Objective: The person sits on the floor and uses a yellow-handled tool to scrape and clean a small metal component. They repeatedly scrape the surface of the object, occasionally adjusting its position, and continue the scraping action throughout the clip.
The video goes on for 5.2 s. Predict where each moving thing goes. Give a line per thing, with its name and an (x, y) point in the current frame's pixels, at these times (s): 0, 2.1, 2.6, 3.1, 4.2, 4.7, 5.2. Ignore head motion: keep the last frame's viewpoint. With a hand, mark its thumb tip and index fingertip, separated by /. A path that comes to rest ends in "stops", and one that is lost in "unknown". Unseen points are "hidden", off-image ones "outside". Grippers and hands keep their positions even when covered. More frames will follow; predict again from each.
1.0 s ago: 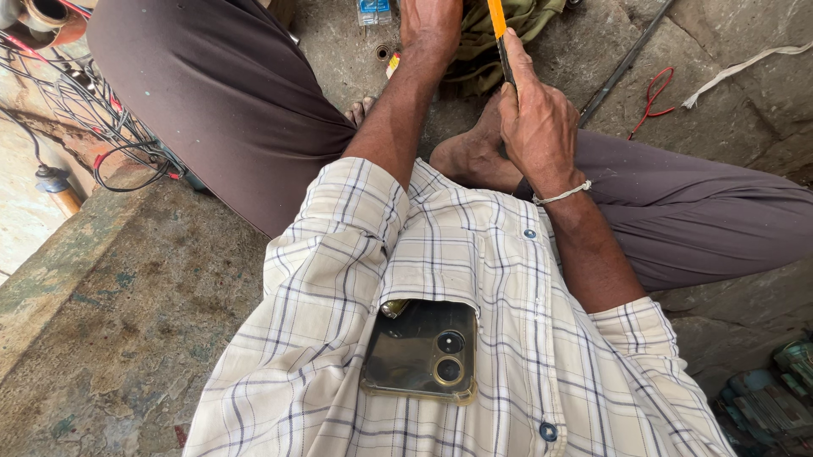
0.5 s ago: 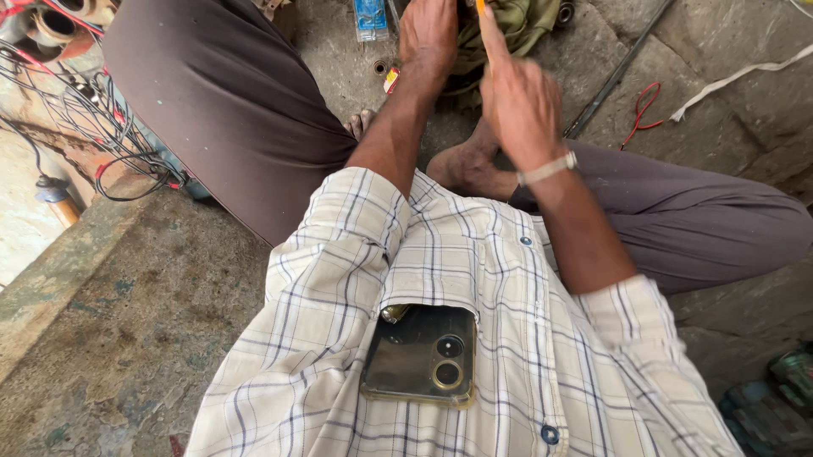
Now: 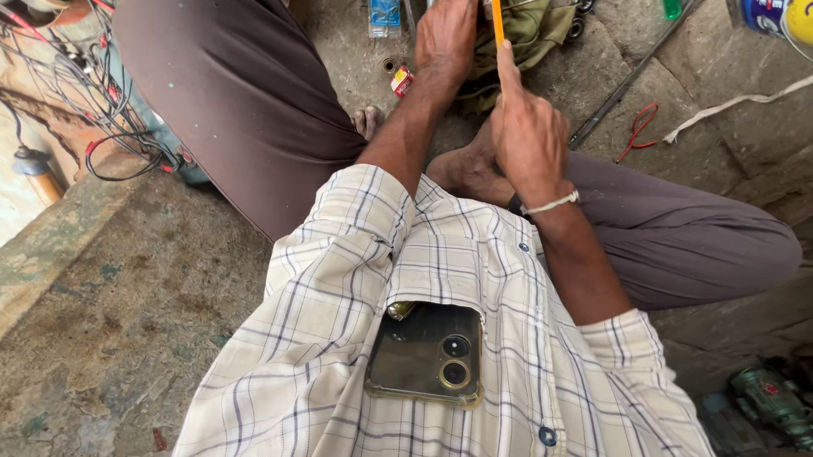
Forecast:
yellow-handled hacksaw: (498, 28) hidden hidden outside hidden (507, 13) (510, 11)
small dark metal component: hidden (480, 9) (483, 7) (487, 4) (469, 16) (463, 12) hidden
right hand: (503, 90)/(511, 25) (505, 7)/outside outside (515, 25)/outside (523, 109)/(537, 61) (513, 74)/(524, 14) (526, 82)/(526, 30)

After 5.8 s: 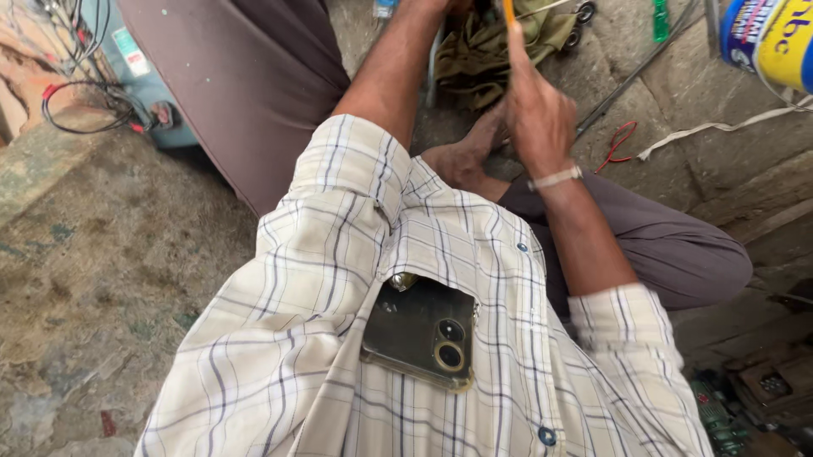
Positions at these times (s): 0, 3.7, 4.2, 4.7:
yellow-handled hacksaw: (509, 15) (514, 26) outside (507, 18)
right hand: (518, 80)/(521, 27) (512, 60)/(527, 4) (502, 11)/outside outside

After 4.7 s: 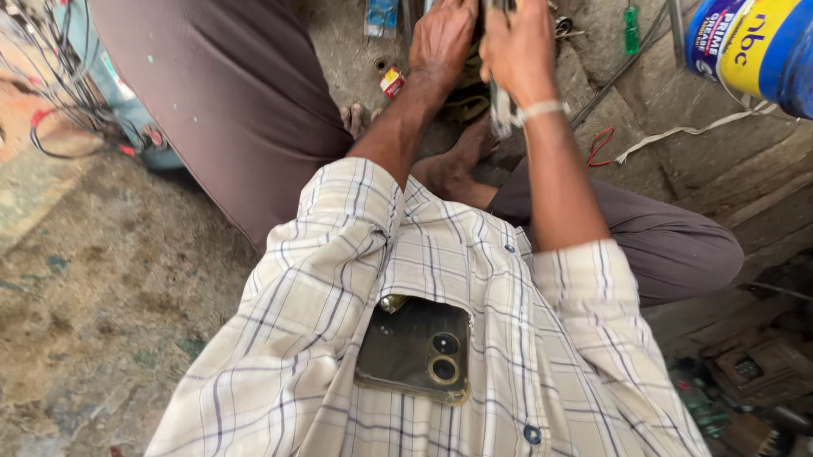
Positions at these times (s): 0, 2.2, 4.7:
yellow-handled hacksaw: (497, 38) (490, 19) (505, 52)
small dark metal component: hidden (481, 20) (463, 32)
left hand: (464, 20)/(467, 7) (468, 22)/(467, 5) (444, 15)/(448, 10)
right hand: (490, 10)/outside (492, 41)/(501, 6) (499, 83)/(525, 30)

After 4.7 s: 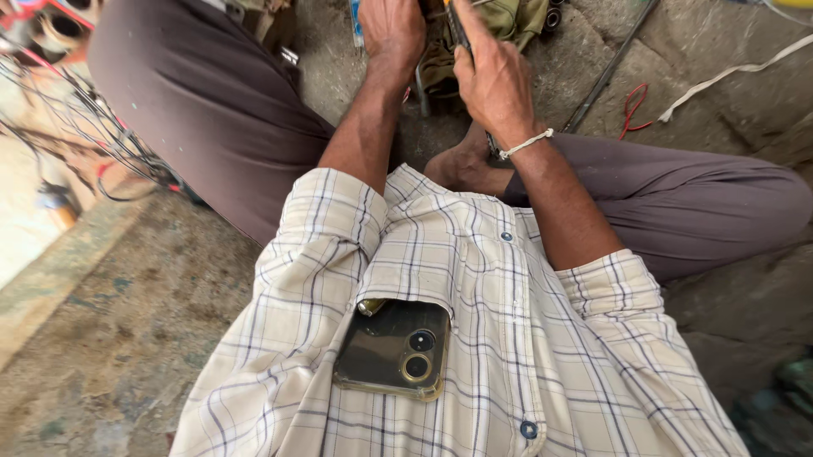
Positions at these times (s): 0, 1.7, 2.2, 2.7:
yellow-handled hacksaw: (455, 20) outside outside hidden
right hand: (459, 53)/outside (427, 11)/outside (435, 30)/outside (445, 2)/outside

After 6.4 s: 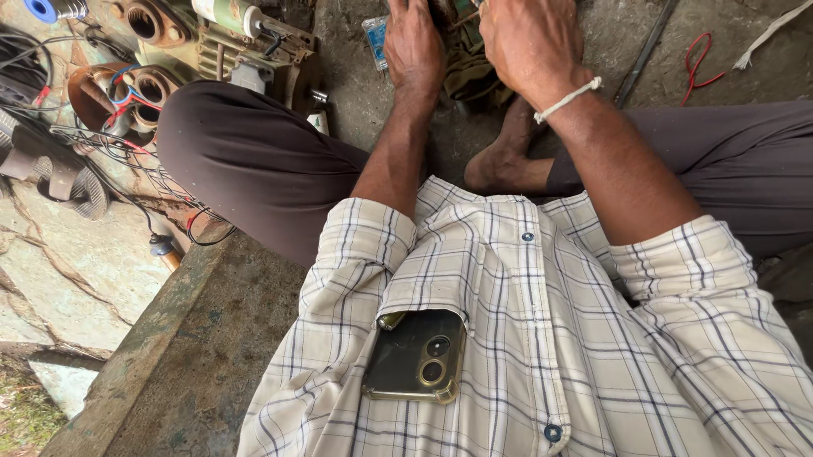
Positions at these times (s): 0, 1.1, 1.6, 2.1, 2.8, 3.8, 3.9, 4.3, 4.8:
yellow-handled hacksaw: hidden outside outside (434, 8) (431, 65) (455, 60) (450, 45) (436, 68) (442, 67)
left hand: (418, 22)/outside outside (461, 17)/(454, 3) (467, 35)/(467, 26) (475, 41)/(473, 22) (479, 45)/(484, 22) (479, 40)/(482, 17) (481, 40)/(481, 10) (489, 39)/(489, 9)
right hand: (485, 9)/(492, 9) outside (494, 4)/outside (481, 34)/(480, 17) (481, 69)/(473, 45) (490, 70)/(484, 41) (492, 65)/(485, 35) (483, 72)/(477, 45) (486, 74)/(481, 44)

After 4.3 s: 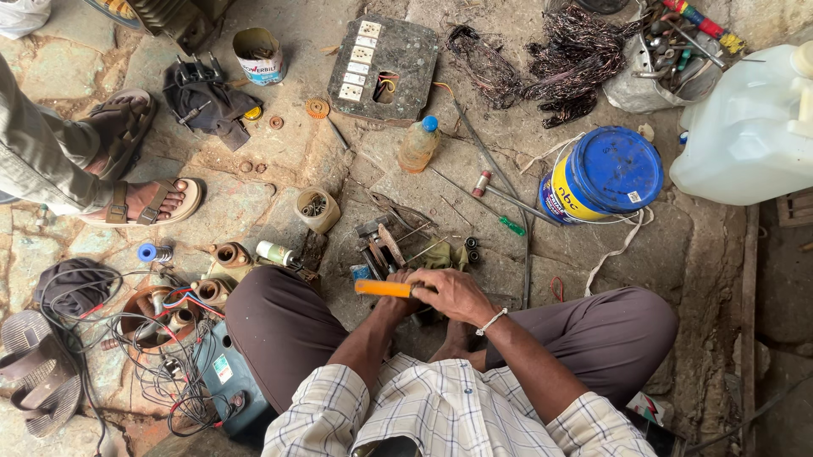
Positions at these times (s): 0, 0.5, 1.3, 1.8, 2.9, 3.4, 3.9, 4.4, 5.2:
yellow-handled hacksaw: (390, 289) (393, 287) (390, 283) (394, 282) (391, 282) (411, 259) (406, 268) (393, 273) (389, 227)
left hand: (425, 293)/(423, 278) (429, 292)/(428, 277) (424, 292)/(423, 286) (427, 283)/(417, 270) (430, 285)/(421, 262) (425, 279)/(422, 259) (423, 281)/(425, 241) (434, 275)/(420, 248) (450, 298)/(451, 286)
right hand: (416, 291)/(413, 279) (417, 291)/(414, 278) (417, 289)/(413, 276) (421, 290)/(416, 278) (417, 285)/(413, 272) (434, 268)/(434, 257) (431, 272)/(429, 260) (420, 286)/(417, 274) (406, 243)/(411, 226)

